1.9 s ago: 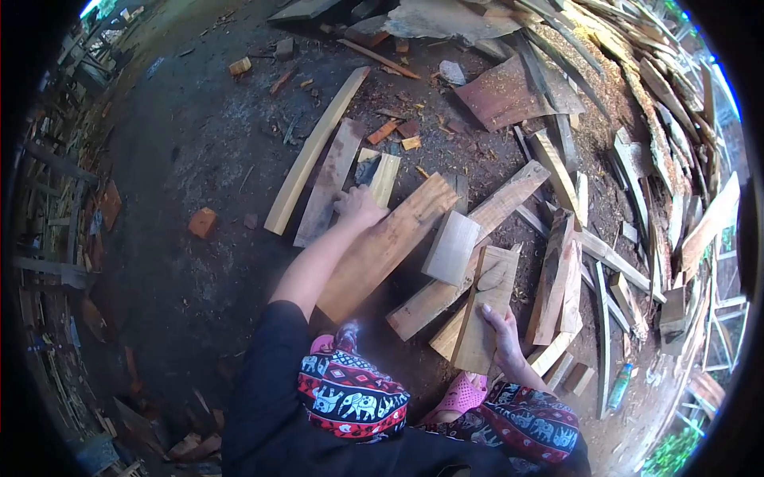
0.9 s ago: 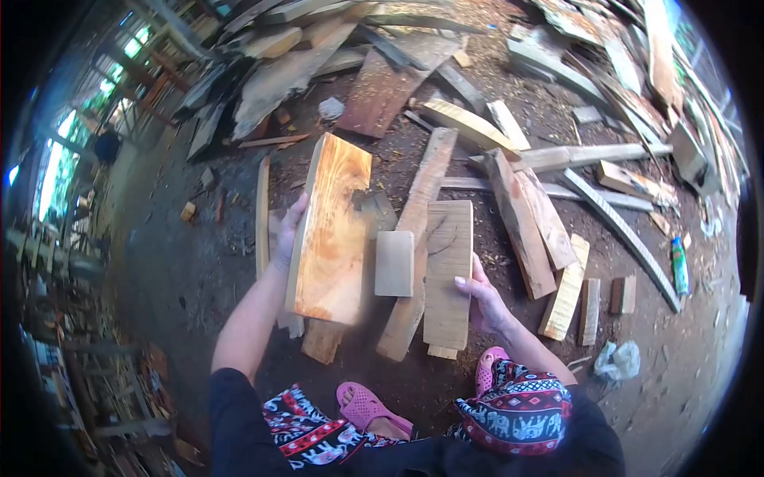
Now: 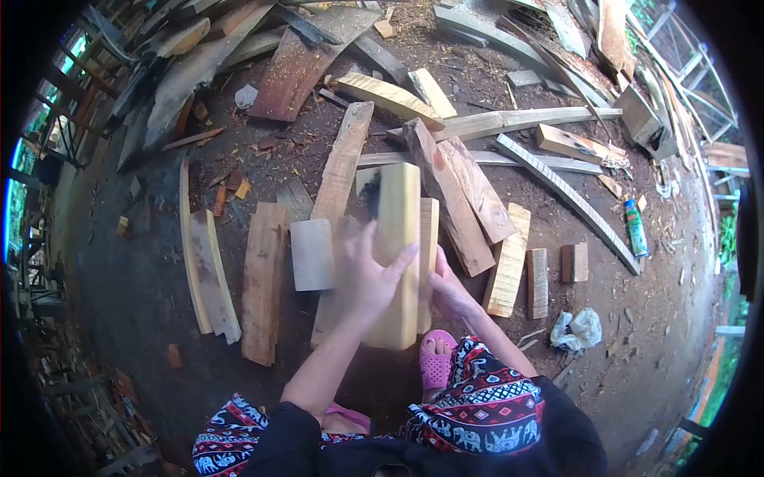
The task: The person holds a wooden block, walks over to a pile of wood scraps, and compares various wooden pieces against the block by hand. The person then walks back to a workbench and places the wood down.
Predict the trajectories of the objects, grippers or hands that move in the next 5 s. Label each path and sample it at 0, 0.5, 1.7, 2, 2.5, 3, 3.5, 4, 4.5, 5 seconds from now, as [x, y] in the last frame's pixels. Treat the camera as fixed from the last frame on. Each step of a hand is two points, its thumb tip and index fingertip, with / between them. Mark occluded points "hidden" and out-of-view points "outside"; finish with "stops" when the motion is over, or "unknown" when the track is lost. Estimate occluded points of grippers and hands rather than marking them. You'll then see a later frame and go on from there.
small pale gray wooden block: [312, 254] [312, 254] [312, 254] [312, 254] [312, 254] [312, 254] [318, 246] [345, 261] [418, 262] [424, 276]
thick yellow plank with dark notch: [394, 254] [424, 274] [405, 257] [374, 243] [376, 248] [382, 233] [374, 235] [389, 236] [404, 220] [405, 223]
short flat tan board: [427, 262] hidden hidden [436, 264] [424, 248] [410, 234] [394, 219] stops
left hand: [412, 252]/[373, 227] [413, 275]/[400, 250] [386, 258]/[396, 250] [378, 253]/[368, 239] [385, 260]/[369, 256] [348, 237]/[323, 214] [334, 256]/[294, 227] [350, 264]/[314, 231] [410, 290]/[412, 227] [416, 305]/[426, 248]
right hand: [423, 273]/[424, 241] [459, 279]/[424, 270] [437, 258]/[421, 238] [443, 256]/[440, 241] [422, 268]/[434, 242] [426, 256]/[386, 257] [399, 236]/[367, 240] [424, 244]/[386, 245] [436, 240]/[400, 242] [438, 245]/[404, 252]

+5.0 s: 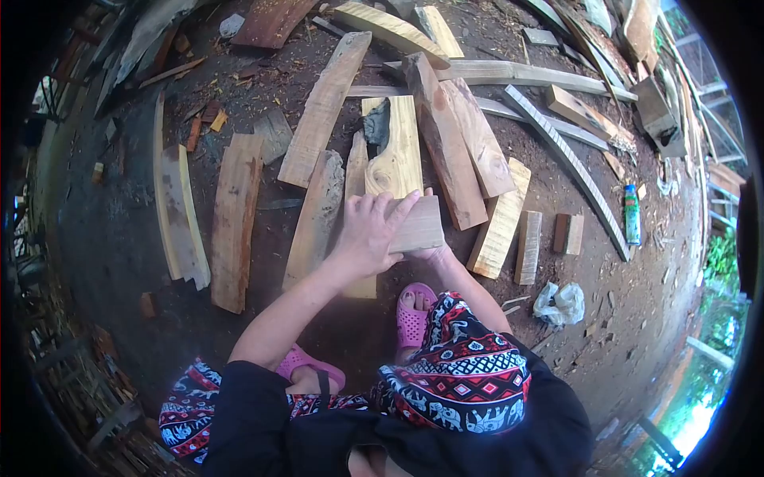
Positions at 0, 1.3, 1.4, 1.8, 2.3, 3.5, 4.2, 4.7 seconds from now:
small pale gray wooden block: [411, 224] [370, 213] [375, 214] [387, 213] [399, 207] [373, 212] [434, 209] [474, 227]
thick yellow plank with dark notch: [394, 162] [395, 160] [400, 161] [417, 159] [416, 141] [308, 184] [323, 167] [219, 179]
left hand: [399, 256]/[417, 193] [386, 225]/[343, 189] [387, 226]/[344, 191] [399, 228]/[349, 199] [424, 244]/[355, 197] [376, 237]/[336, 203] [356, 214]/[305, 167] [240, 216]/[201, 196]
right hand: [428, 191]/[390, 194] [396, 225]/[381, 214] [403, 225]/[383, 216] [417, 234]/[395, 221] [413, 223]/[390, 214] [396, 204]/[374, 201] [454, 201]/[429, 194] [500, 225]/[480, 213]

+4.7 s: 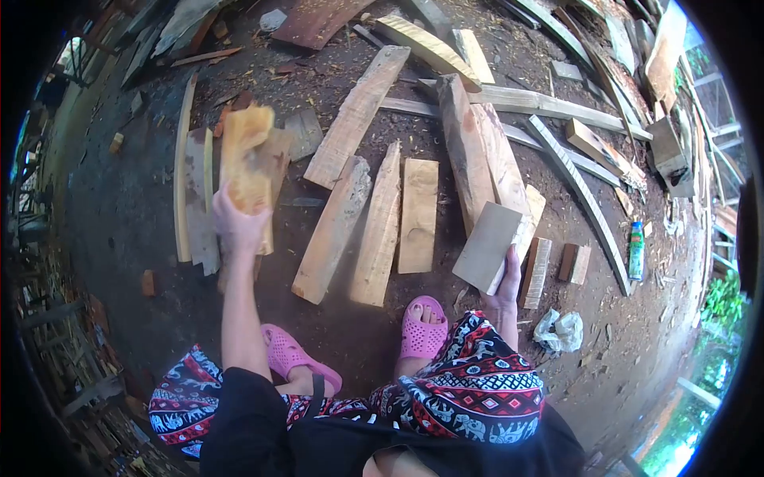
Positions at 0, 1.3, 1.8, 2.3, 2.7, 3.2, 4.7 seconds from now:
small pale gray wooden block: [488, 247] [376, 226] [381, 231] [437, 209] [440, 218] [430, 228] [277, 226]
rough pinkish-brown plank: [505, 167] [505, 167] [509, 161] [472, 177] [476, 183] [491, 179] [545, 130]
left hand: [262, 207]/[227, 180] [383, 217]/[387, 214] [386, 223]/[391, 214] [454, 218]/[423, 173] [457, 249]/[421, 177] [451, 254]/[429, 197] [247, 200]/[300, 228]
right hand: [514, 247]/[496, 234] [444, 229]/[464, 208] [506, 179]/[514, 158] [458, 210]/[476, 174] [456, 231]/[473, 185] [468, 227]/[492, 179] [451, 340]/[445, 314]

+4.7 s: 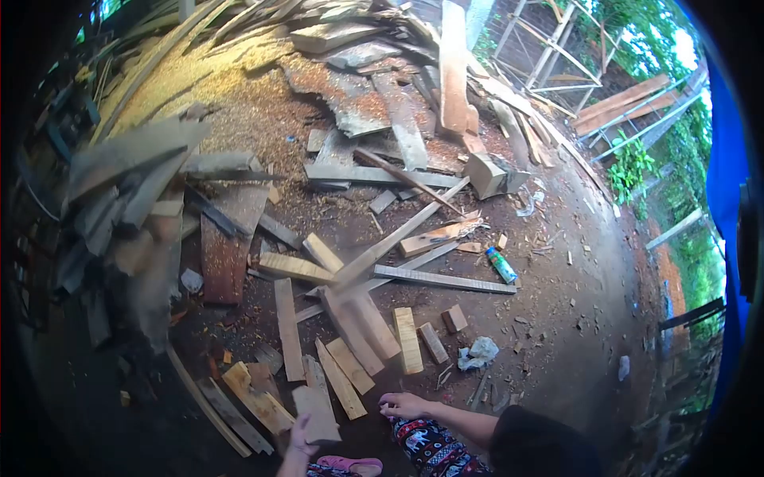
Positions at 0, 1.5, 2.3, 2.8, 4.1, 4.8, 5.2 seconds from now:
right hand: [382, 412]/[380, 405] outside unknown

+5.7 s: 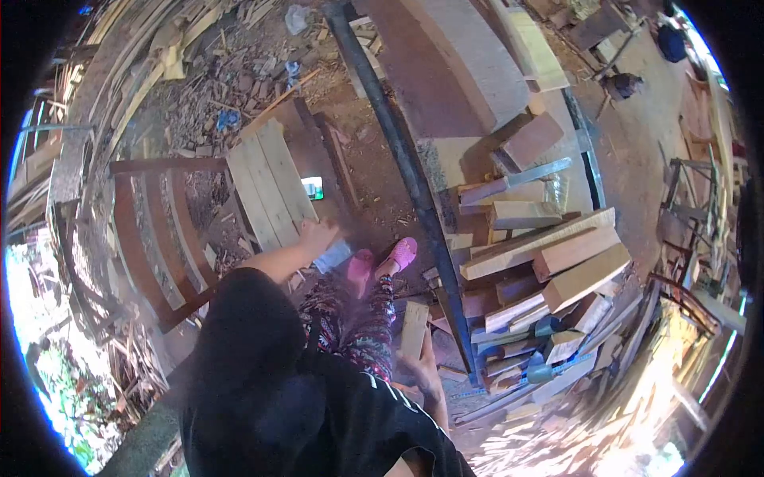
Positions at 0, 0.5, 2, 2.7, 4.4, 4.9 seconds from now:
small pale gray wooden block: [413, 332] [403, 319] [392, 306] [551, 397] hidden hidden
left hand: [327, 237]/[331, 231] [295, 251]/[304, 240] [320, 240]/[326, 227] [367, 244]/[359, 234] [367, 406]/[370, 385] [418, 467]/[440, 458]
right hand: [397, 356]/[420, 322] [391, 344]/[407, 315] [378, 336]/[405, 294] [528, 400]/[560, 407] [341, 453]/[341, 445] [353, 453]/[355, 452]

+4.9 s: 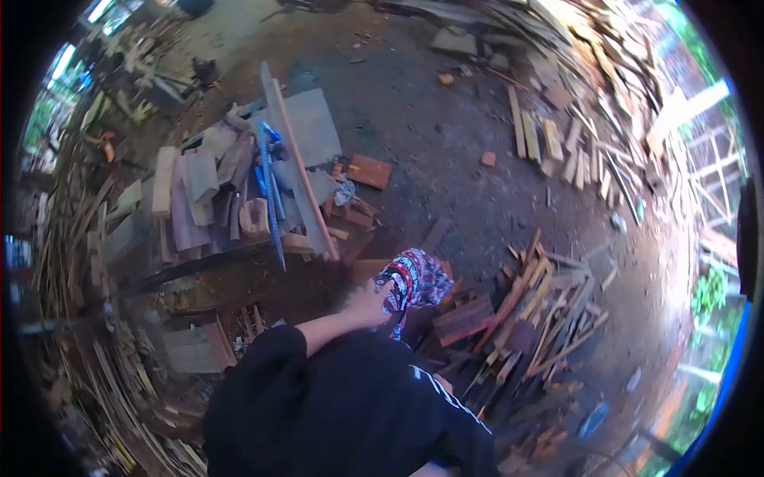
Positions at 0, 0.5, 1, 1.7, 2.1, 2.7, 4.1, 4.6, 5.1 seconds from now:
left hand: [390, 316]/[390, 282] [419, 177]/[410, 177] [373, 84]/[367, 89] outside outside outside outside outside [195, 21]/[194, 23]
right hand: [424, 382]/[427, 378] [494, 230]/[497, 233] [454, 80]/[457, 81] outside outside outside outside outside outside

